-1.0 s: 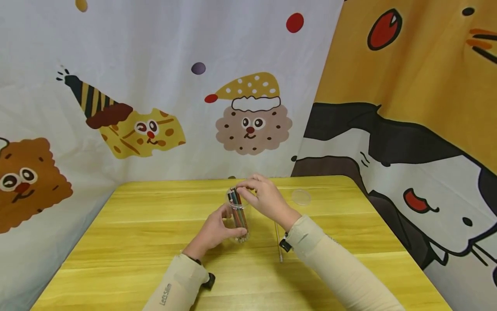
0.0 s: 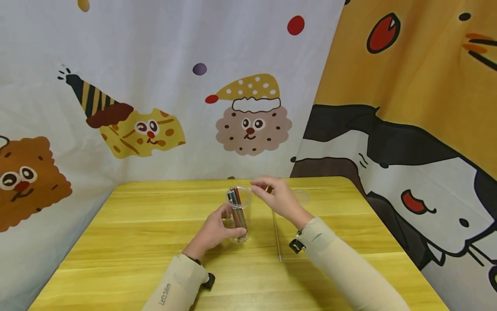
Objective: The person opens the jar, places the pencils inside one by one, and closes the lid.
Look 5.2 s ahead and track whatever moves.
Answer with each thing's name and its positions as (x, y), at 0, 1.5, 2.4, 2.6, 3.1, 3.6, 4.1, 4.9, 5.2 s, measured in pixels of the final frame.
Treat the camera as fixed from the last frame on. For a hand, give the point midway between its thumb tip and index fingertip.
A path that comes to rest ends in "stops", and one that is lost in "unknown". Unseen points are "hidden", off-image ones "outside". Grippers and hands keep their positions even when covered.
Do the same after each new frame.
right hand: (252, 187) (295, 202) (288, 206) (288, 206) (286, 208) (283, 210) (276, 215) (271, 221) (269, 223)

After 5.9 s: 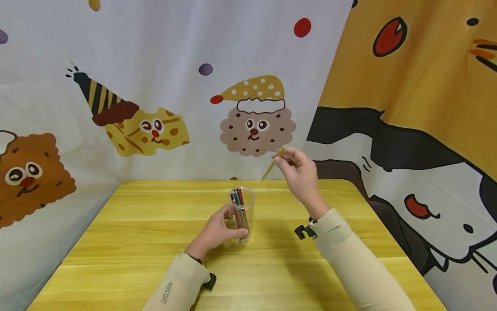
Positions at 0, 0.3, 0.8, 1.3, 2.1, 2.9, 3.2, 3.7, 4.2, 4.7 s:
yellow colored pencil: (273, 164) (264, 164) (245, 199) (238, 207) (236, 219) hidden hidden hidden hidden hidden
right hand: (276, 158) (273, 153) (245, 179) (235, 189) (232, 201) (232, 203) (231, 202) (230, 201) (238, 192) (288, 173)

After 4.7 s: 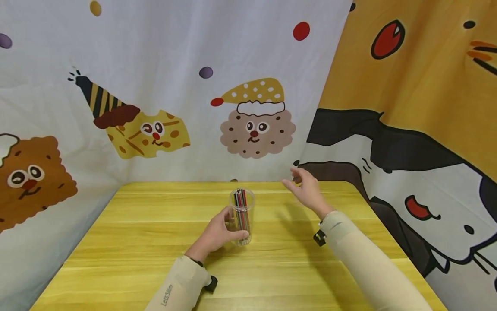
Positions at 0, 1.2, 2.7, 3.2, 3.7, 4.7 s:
round translucent jar lid: hidden (304, 200) (295, 202) (251, 187) (245, 197) (241, 197)
right hand: (289, 175) (312, 196) (294, 199) (250, 188) (239, 199) (234, 204)

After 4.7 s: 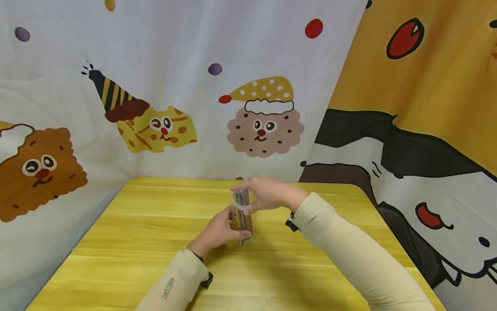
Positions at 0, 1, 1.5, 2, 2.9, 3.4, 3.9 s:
round translucent jar lid: (245, 196) (260, 199) (255, 195) (245, 196) stops
right hand: (238, 202) (255, 203) (250, 197) (244, 199) (246, 196) (245, 200) (244, 201)

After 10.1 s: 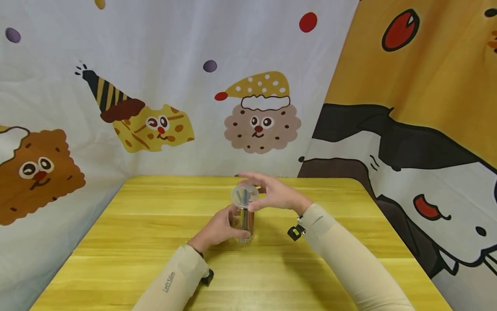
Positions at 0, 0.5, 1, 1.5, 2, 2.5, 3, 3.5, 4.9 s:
left hand: (250, 219) (250, 219) (250, 217) (250, 219) (252, 220) (252, 224) (254, 226) (253, 222) (255, 228)

